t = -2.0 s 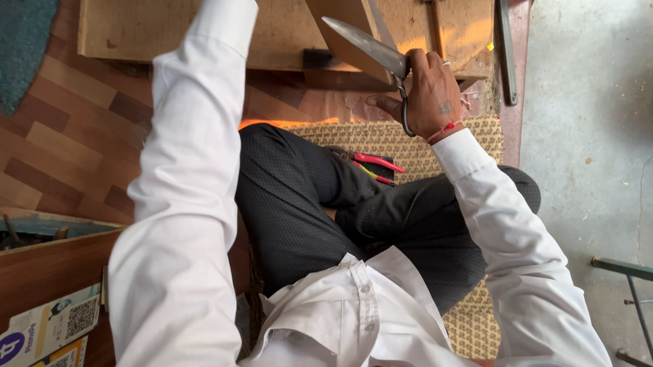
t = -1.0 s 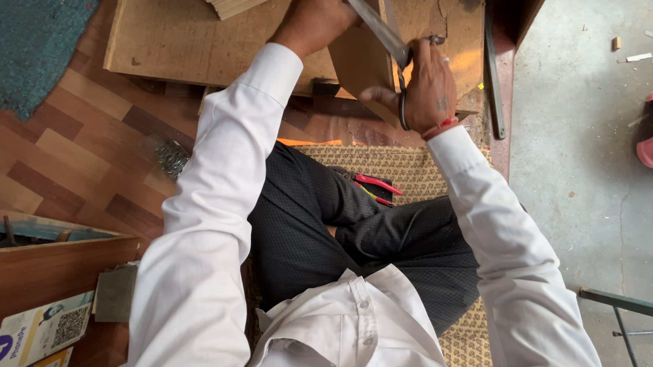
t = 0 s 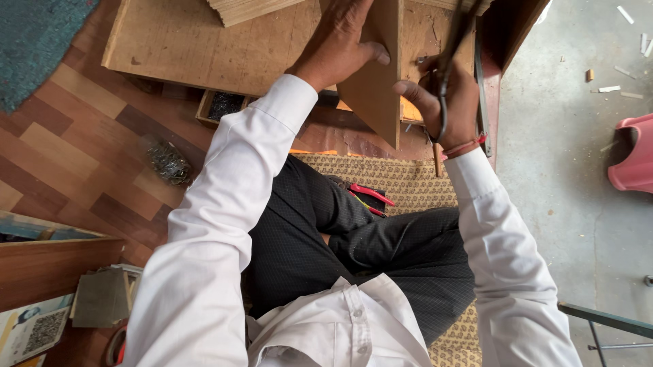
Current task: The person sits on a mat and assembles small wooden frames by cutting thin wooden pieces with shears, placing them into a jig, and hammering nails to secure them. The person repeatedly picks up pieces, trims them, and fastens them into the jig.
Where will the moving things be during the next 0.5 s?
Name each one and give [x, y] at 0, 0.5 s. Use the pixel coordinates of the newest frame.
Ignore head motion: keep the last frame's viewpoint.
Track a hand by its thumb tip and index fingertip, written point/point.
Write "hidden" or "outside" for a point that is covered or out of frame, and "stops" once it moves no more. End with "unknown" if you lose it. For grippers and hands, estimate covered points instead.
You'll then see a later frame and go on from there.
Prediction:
large metal shears: [448, 56] [503, 103]
brown rectangular wooden board: [375, 73] [396, 85]
left hand: [385, 54]/outside [353, 49]/[353, 11]
right hand: [394, 86]/[423, 72] [440, 116]/[462, 100]

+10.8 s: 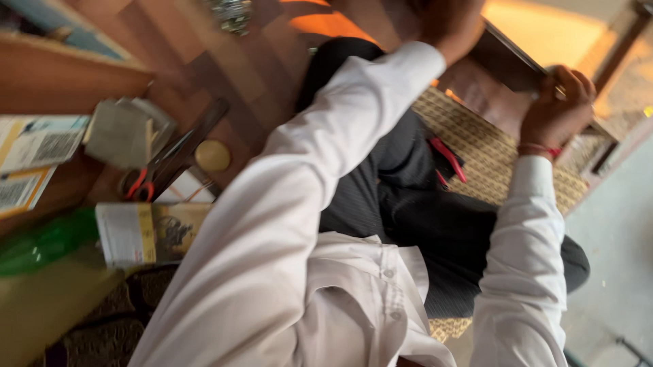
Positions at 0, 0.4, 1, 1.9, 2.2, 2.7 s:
brown rectangular wooden board: [551, 29] [543, 11] [536, 2] [539, 58] stops
small metal hanger clip: [312, 50] [312, 50] [312, 50] [439, 76] [491, 86] [522, 48]
right hand: [556, 63]/[564, 46] [541, 82]/[564, 53] [530, 94]/[541, 73] [487, 94]/[490, 90] [506, 73]/[501, 66] [528, 33]/[514, 42]

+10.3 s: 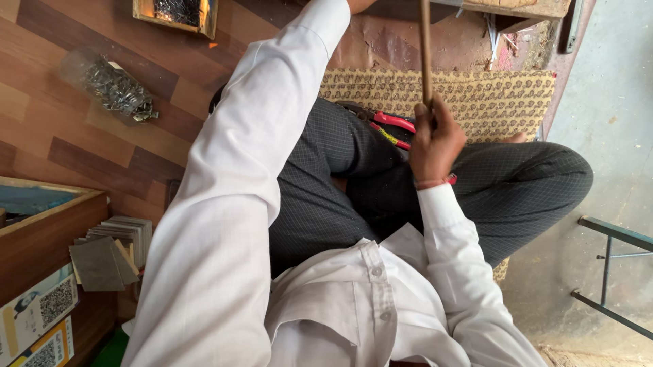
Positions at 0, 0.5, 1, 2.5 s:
wooden-handled hammer: [425, 51] [422, 47] [448, 45] [417, 49]
right hand: [428, 103]/[437, 89] [429, 104]/[435, 93] [428, 104]/[423, 97] [407, 102]/[409, 92]

